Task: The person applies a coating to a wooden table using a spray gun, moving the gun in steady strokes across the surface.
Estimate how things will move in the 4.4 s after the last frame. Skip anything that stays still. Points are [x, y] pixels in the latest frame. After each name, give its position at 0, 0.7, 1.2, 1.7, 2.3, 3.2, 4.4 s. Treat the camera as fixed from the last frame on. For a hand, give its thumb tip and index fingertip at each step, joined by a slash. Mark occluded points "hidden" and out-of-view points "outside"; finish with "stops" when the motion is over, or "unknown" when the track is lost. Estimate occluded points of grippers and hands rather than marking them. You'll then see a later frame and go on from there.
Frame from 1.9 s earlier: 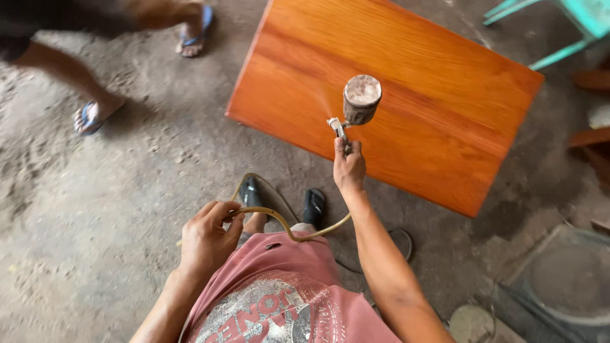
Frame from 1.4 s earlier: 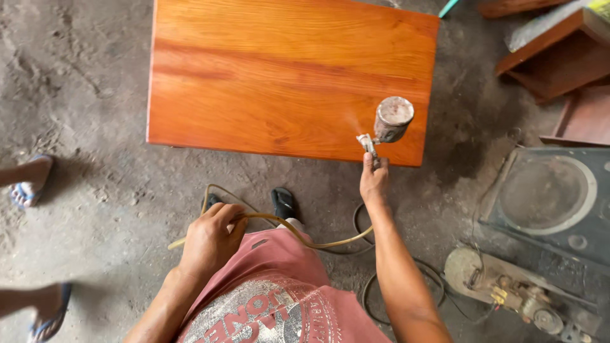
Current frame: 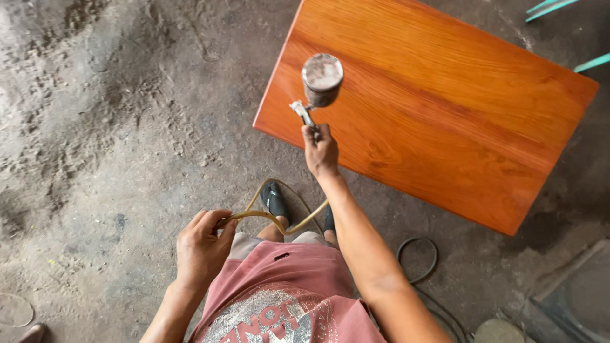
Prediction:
metal spray gun with paint cup: [317, 95] [470, 167] [558, 210] [517, 184] [340, 91] [469, 144] [597, 198]
long yellow air hose: [262, 214] [348, 235] [416, 255] [377, 233] [242, 179] [368, 199] [433, 220]
left hand: [234, 221]/[229, 212] [326, 233]/[322, 222] [387, 247]/[389, 238] [348, 231]/[346, 223] [211, 181]/[204, 174] [341, 195]/[336, 185] [406, 215]/[403, 203]
right hand: [306, 128]/[313, 134] [443, 185]/[442, 195] [527, 220]/[519, 229] [487, 194]/[479, 204] [321, 118]/[329, 130] [444, 162]/[443, 173] [566, 199]/[558, 210]

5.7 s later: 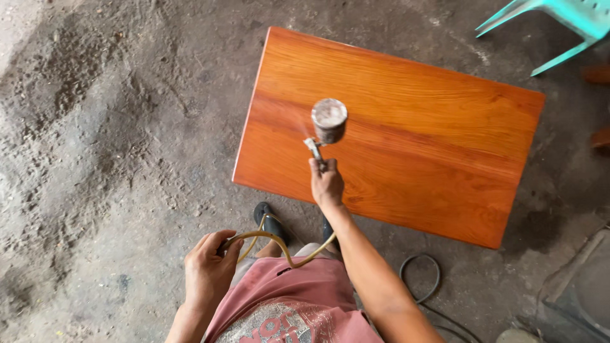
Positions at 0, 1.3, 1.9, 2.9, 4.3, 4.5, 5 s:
metal spray gun with paint cup: [325, 133] [520, 194] [322, 128] [437, 154] outside outside outside
long yellow air hose: [261, 233] [359, 254] [246, 242] [326, 250] outside outside outside
left hand: [239, 241]/[232, 233] [332, 259]/[327, 247] [220, 255]/[213, 248] [301, 256]/[295, 245] outside outside outside
right hand: [312, 160]/[322, 166] [490, 200]/[488, 212] [310, 154]/[318, 160] [418, 177]/[424, 186] outside outside outside

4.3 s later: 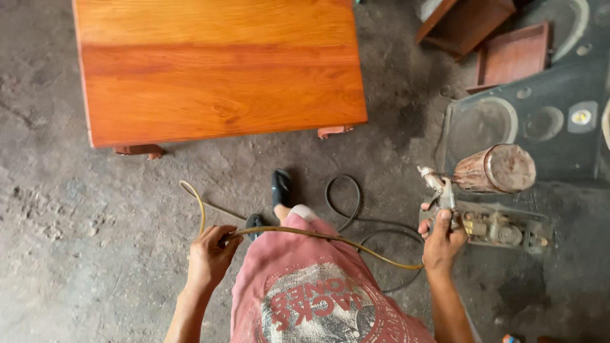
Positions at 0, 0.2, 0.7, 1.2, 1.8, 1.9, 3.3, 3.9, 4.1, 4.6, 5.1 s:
metal spray gun with paint cup: [471, 177] [513, 216] [588, 204] [481, 186] [308, 196] [296, 188] [360, 178] [376, 171] [352, 173] [301, 221] [274, 189]
long yellow air hose: [272, 229] [293, 237] [396, 200] [360, 236] [274, 252] [275, 250] [315, 249] [319, 246] [314, 247] [283, 263] [252, 252]
left hand: [239, 238]/[234, 229] [263, 240]/[259, 236] [382, 205]/[375, 203] [349, 246]/[340, 244] [269, 265]/[264, 259] [270, 262]/[266, 258] [312, 257]/[307, 252] [316, 255]/[311, 249] [310, 257]/[306, 251] [276, 276]/[274, 272] [240, 267]/[243, 268]
right hand: [448, 208]/[433, 202] [486, 247]/[467, 239] [565, 227]/[541, 218] [470, 213]/[460, 202] [299, 216]/[305, 201] [291, 207]/[298, 192] [346, 194]/[353, 185] [358, 184]/[364, 178] [337, 189]/[342, 181] [297, 239]/[296, 232] [265, 209]/[266, 203]

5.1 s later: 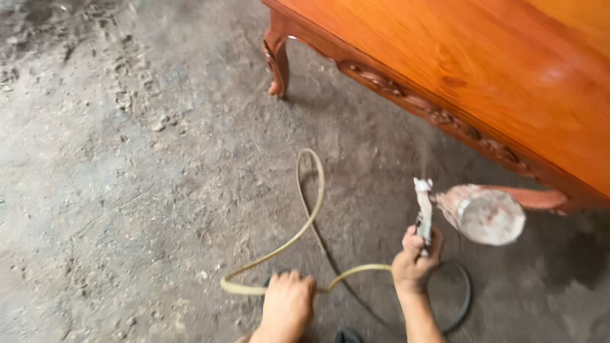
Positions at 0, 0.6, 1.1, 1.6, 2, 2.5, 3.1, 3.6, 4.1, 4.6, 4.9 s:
metal spray gun with paint cup: [461, 212] [346, 166] [467, 231] [567, 295] [554, 260] [555, 259] [569, 264] [548, 253] [524, 231] [435, 179] [498, 223]
long yellow air hose: [334, 283] [312, 235] [359, 246] [396, 261] [403, 261] [402, 260] [403, 258] [403, 257] [393, 252] [386, 251] [383, 249]
left hand: [303, 294]/[305, 297] [302, 231]/[302, 230] [348, 239]/[348, 233] [382, 255]/[377, 249] [393, 254]/[389, 246] [394, 254]/[391, 246] [392, 250]/[393, 242] [393, 249]/[394, 242] [385, 245]/[385, 238] [379, 244]/[379, 236] [379, 244]/[378, 234]
right hand: [420, 233]/[420, 225] [328, 192]/[346, 167] [432, 241]/[449, 228] [518, 289]/[526, 284] [502, 270]/[496, 261] [506, 272]/[497, 264] [521, 271]/[507, 264] [500, 263]/[492, 258] [481, 244]/[471, 240] [409, 214]/[404, 207] [455, 234]/[451, 231]

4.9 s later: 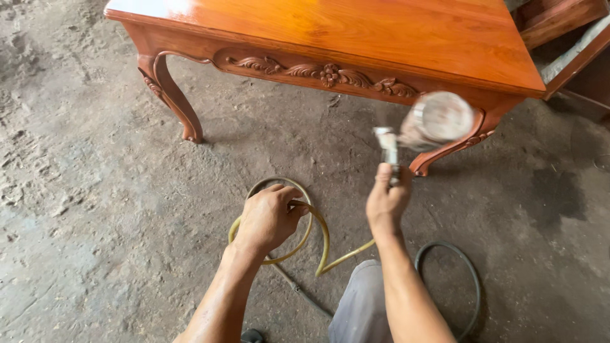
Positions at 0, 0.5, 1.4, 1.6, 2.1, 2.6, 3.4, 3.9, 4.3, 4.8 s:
metal spray gun with paint cup: [420, 132] [371, 101] [294, 99] [334, 114] [309, 92] [417, 156] [207, 79] [179, 75] [204, 84] [211, 93]
long yellow air hose: [315, 212] [312, 215] [265, 213] [264, 213] [275, 209] [274, 211] [223, 225] [210, 233] [220, 229] [226, 230]
left hand: [307, 207]/[302, 197] [299, 206]/[293, 197] [252, 208]/[247, 203] [252, 206]/[246, 201] [264, 203]/[256, 200] [263, 210]/[256, 207] [212, 226]/[202, 225] [202, 237]/[190, 238] [210, 230]/[201, 230] [212, 232]/[208, 229]
right hand: [387, 164]/[387, 170] [343, 146]/[345, 154] [276, 142]/[285, 148] [296, 154]/[303, 155] [287, 141]/[293, 139] [366, 173]/[377, 165] [200, 131]/[212, 128] [178, 127]/[195, 124] [197, 138]/[212, 135] [201, 147]/[214, 143]

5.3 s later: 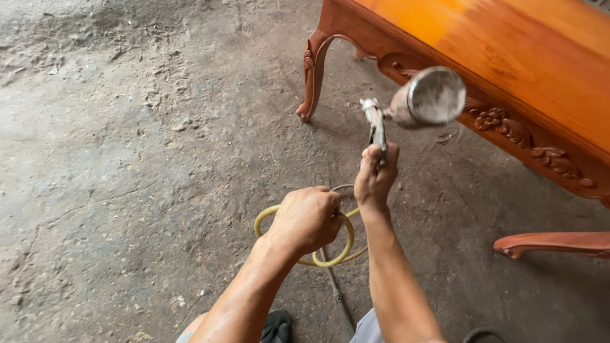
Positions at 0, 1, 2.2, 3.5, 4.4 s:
metal spray gun with paint cup: [412, 108] [376, 85] [368, 92] outside [603, 248]
long yellow air hose: [348, 225] [327, 213] [338, 231] [472, 302] [463, 283]
left hand: [336, 219]/[329, 216] [320, 214]/[311, 208] [331, 234]/[329, 220] [456, 288]/[454, 280] [447, 268]/[445, 256]
right hand: [377, 149]/[373, 151] [354, 121]/[356, 127] [347, 128]/[352, 125] outside [547, 262]/[567, 283]

